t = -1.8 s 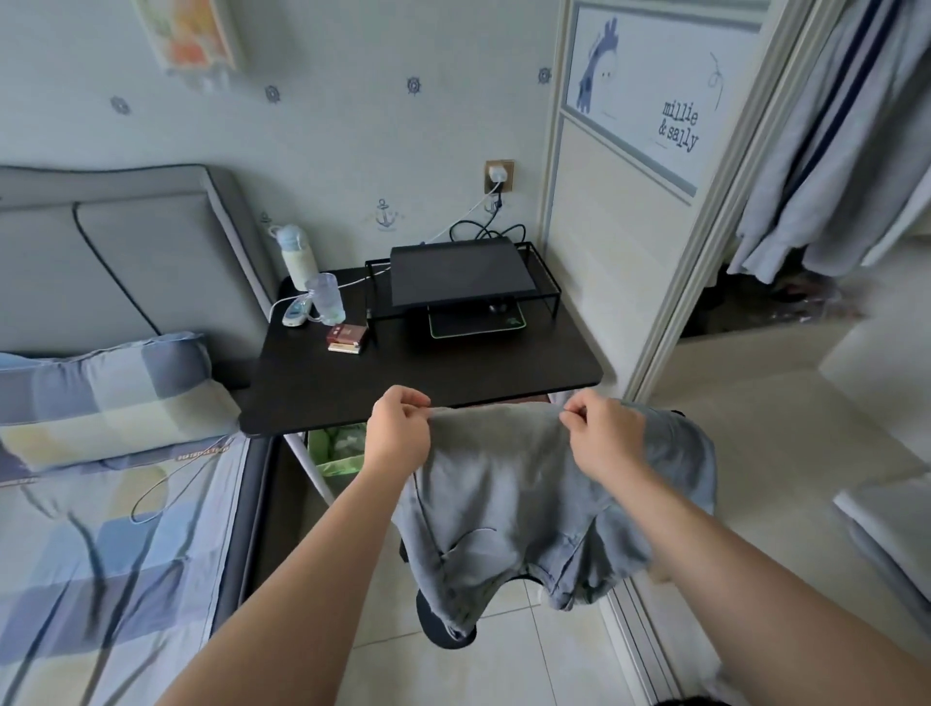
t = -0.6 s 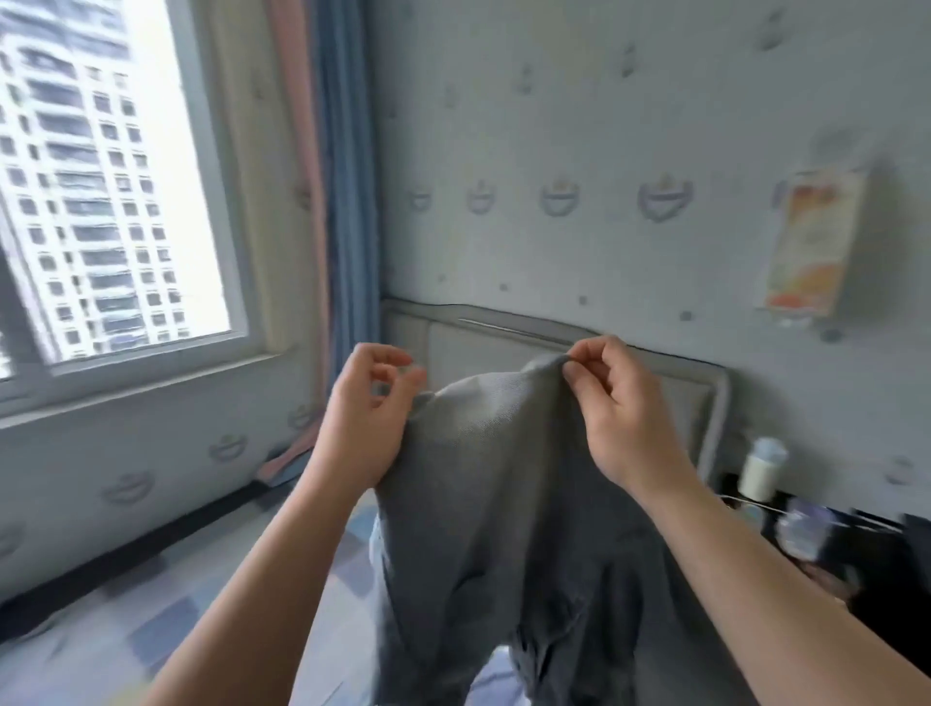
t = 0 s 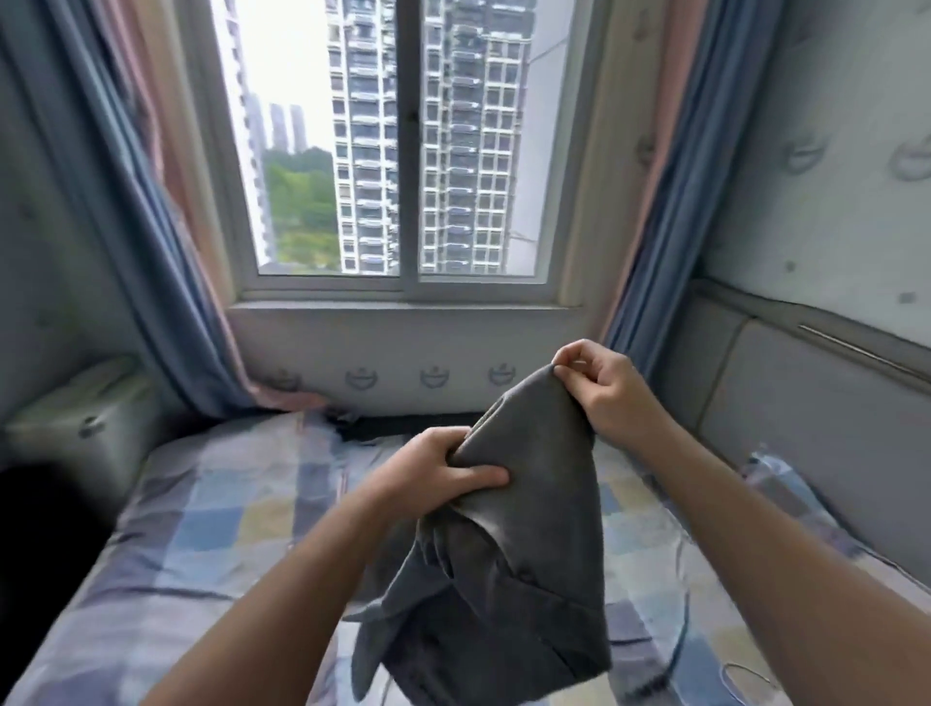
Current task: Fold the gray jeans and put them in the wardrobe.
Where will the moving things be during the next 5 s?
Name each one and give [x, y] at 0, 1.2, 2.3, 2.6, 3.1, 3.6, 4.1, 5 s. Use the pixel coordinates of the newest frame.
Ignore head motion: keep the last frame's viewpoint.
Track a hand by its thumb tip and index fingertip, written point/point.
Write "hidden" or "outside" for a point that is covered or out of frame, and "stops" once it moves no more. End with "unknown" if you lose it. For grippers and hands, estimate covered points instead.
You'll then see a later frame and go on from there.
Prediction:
gray jeans: [509, 553] [573, 632] [628, 594] [633, 582] [610, 635] [606, 643] [622, 645] [579, 649]
left hand: [510, 476]/[500, 461] [560, 580]/[528, 557] [621, 525]/[608, 515] [647, 625]/[642, 606] [586, 566]/[592, 567] [580, 546]/[592, 545] [606, 590]/[560, 560] [568, 568]/[568, 600]
right hand: [556, 371]/[554, 375] [604, 574]/[598, 589] [634, 559]/[629, 551] [638, 466]/[638, 470] [627, 635]/[613, 593] [614, 648]/[600, 612] [616, 550]/[615, 557] [636, 604]/[625, 537]

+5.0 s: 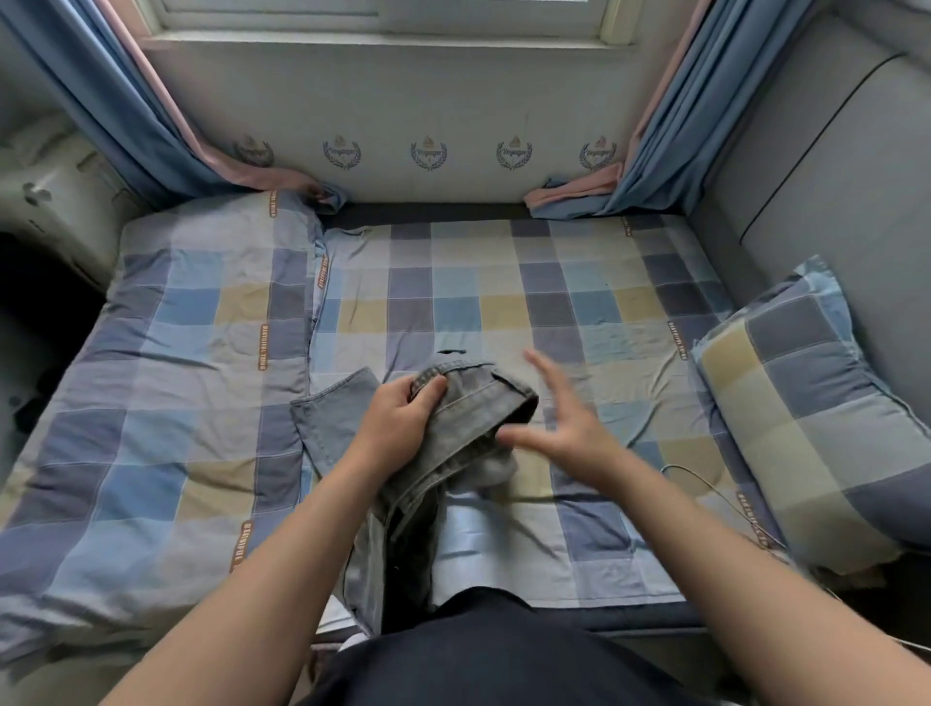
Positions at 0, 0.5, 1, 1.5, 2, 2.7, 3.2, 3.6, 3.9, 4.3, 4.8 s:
gray jeans: [429, 459] [459, 466] [468, 450] [455, 475] [438, 503] [439, 500] [464, 470] [453, 338] [415, 129] outside outside
left hand: [440, 379]/[433, 411] [461, 413]/[441, 397] [412, 423]/[424, 411] [280, 488]/[294, 470] [268, 526]/[266, 511] [302, 503]/[311, 487] [307, 419]/[306, 429] [248, 199]/[252, 215] outside outside unknown
right hand: [496, 428]/[521, 352] [489, 358]/[485, 364] [518, 336]/[536, 349] [606, 438]/[612, 431] [628, 484]/[630, 474] [600, 468]/[601, 465] [602, 407]/[621, 421] [622, 194]/[638, 211] outside outside unknown

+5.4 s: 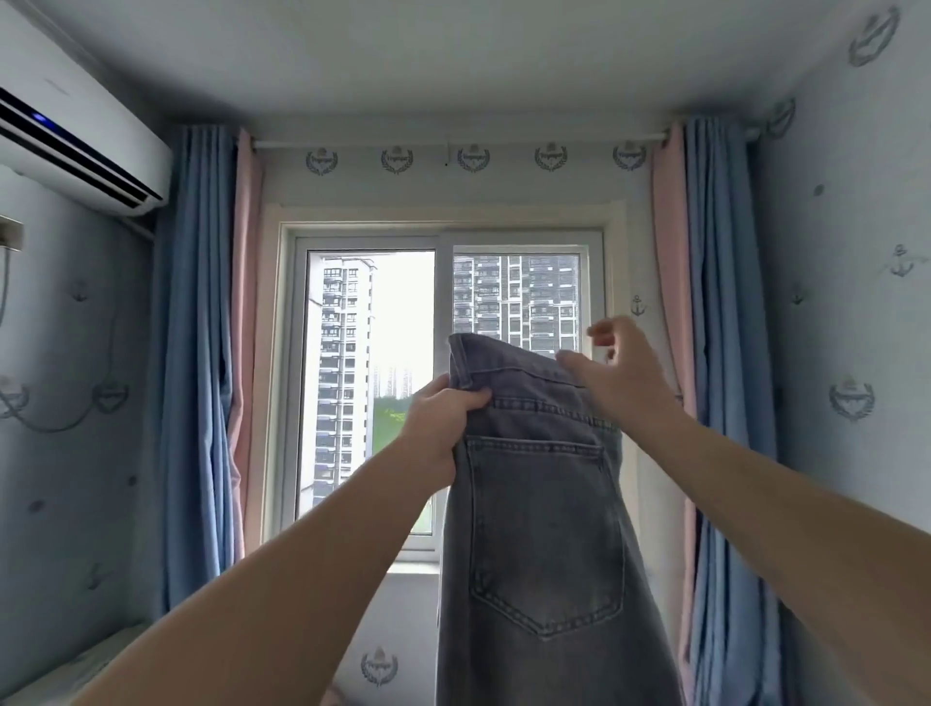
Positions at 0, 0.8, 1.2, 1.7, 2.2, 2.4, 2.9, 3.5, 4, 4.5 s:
gray jeans: [545, 546] [235, 517] outside hidden hidden outside outside outside stops
left hand: [492, 402]/[493, 382] [258, 316]/[253, 296] [76, 240]/[84, 233] outside outside outside outside outside outside unknown
right hand: [555, 351]/[586, 336] [414, 355]/[415, 358] [329, 303]/[323, 315] unknown

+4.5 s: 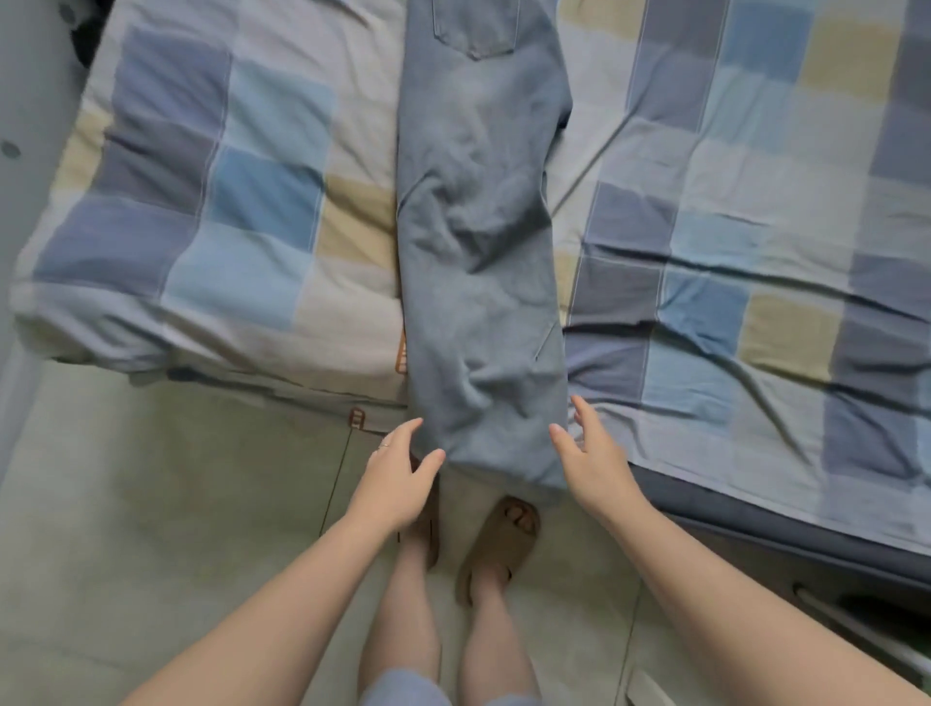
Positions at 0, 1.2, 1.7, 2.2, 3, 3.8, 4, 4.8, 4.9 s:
gray jeans: [480, 233] [478, 347] [444, 307] [421, 539] [391, 630] [446, 228] [462, 225] [471, 251] [471, 251]
left hand: [439, 452]/[417, 420] [418, 527]/[419, 520] [305, 569]/[323, 577] outside outside [345, 37]/[359, 40] outside/[421, 10] [438, 277]/[403, 230] [431, 311]/[375, 273]
right hand: [551, 424]/[572, 394] [518, 517]/[524, 514] [545, 599]/[542, 601] outside outside [630, 78]/[621, 76] [617, 45]/[606, 46] [531, 296]/[562, 291] [517, 325]/[558, 323]

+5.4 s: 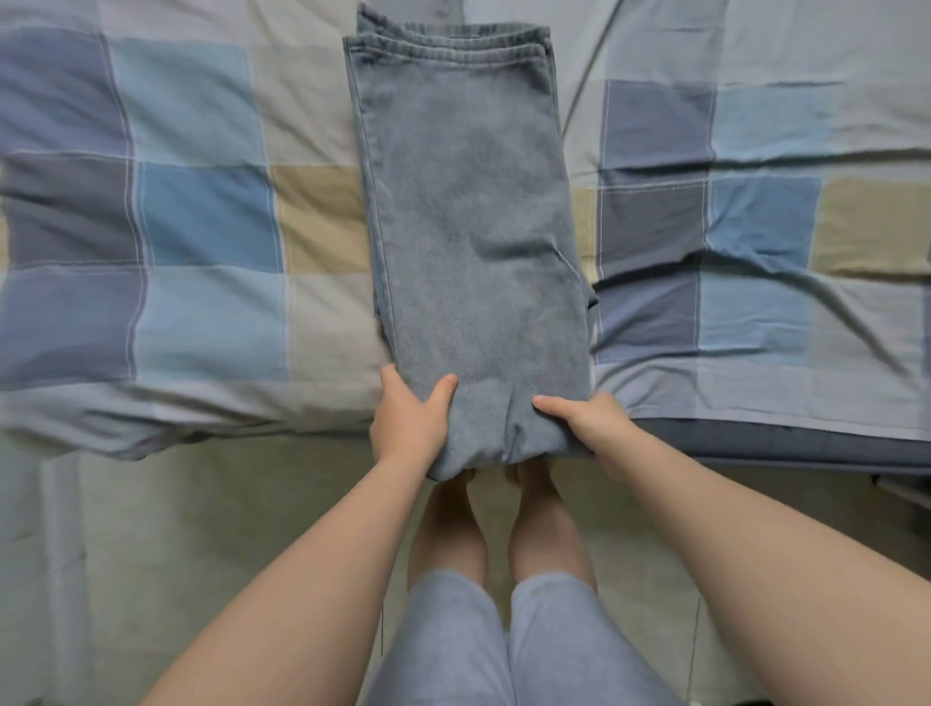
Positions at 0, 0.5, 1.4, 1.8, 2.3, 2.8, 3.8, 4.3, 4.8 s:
gray jeans: [477, 255] [495, 375] [509, 233] [495, 237] [507, 250] [523, 384] hidden hidden hidden
left hand: [453, 372]/[410, 378] [436, 501]/[407, 493] [451, 142]/[420, 119] [469, 254]/[429, 179] [447, 234]/[430, 225] [453, 356]/[442, 352] unknown
right hand: [532, 399]/[550, 394] [589, 539]/[591, 539] [581, 160]/[576, 160] [527, 260]/[569, 209] [561, 233]/[555, 263] [600, 409]/[581, 408] unknown

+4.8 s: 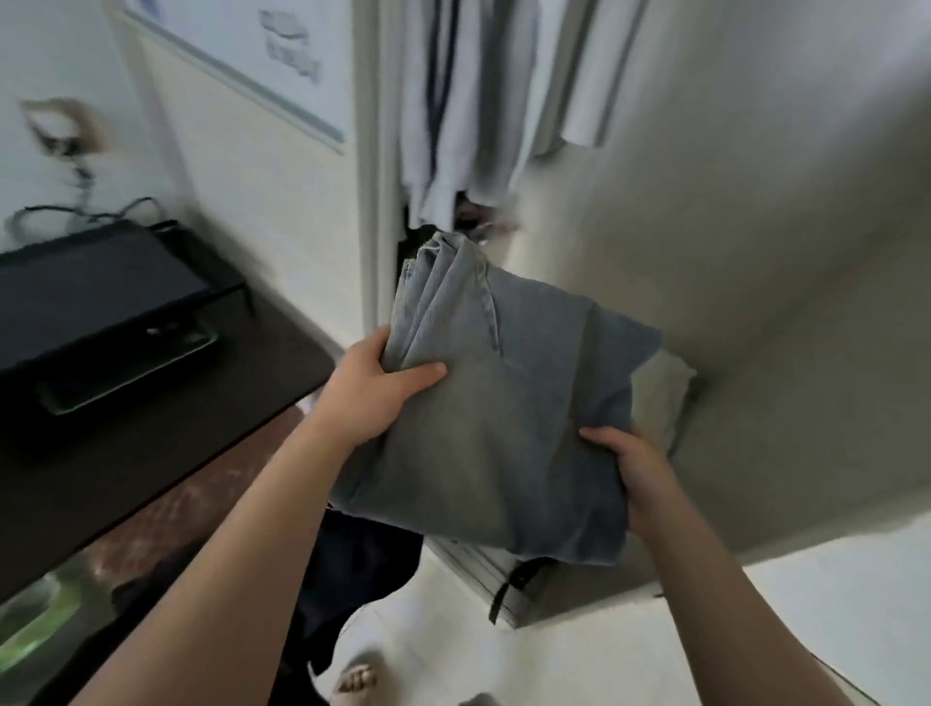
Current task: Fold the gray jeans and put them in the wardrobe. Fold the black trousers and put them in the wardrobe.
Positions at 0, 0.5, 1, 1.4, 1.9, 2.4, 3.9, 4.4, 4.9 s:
gray jeans: [498, 408] [555, 350] [609, 351] [651, 369] [620, 389] stops
black trousers: [335, 575] [335, 575] [335, 575] [335, 575] [335, 575] [335, 575] [335, 575] [335, 575] [286, 659]
left hand: [446, 367]/[433, 336] [538, 307]/[527, 292] [584, 312]/[575, 303] [623, 329]/[605, 302] [633, 371]/[631, 350] [616, 386]/[620, 359] [342, 521]/[316, 474] [218, 599]/[186, 572] [186, 591]/[184, 634]
right hand: [576, 435]/[571, 419] [598, 374]/[599, 366] [661, 369]/[660, 366] [702, 371]/[725, 372] [646, 386]/[673, 379] [640, 395]/[662, 384] [416, 475]/[412, 420] [285, 549]/[269, 512] [268, 571]/[253, 516]

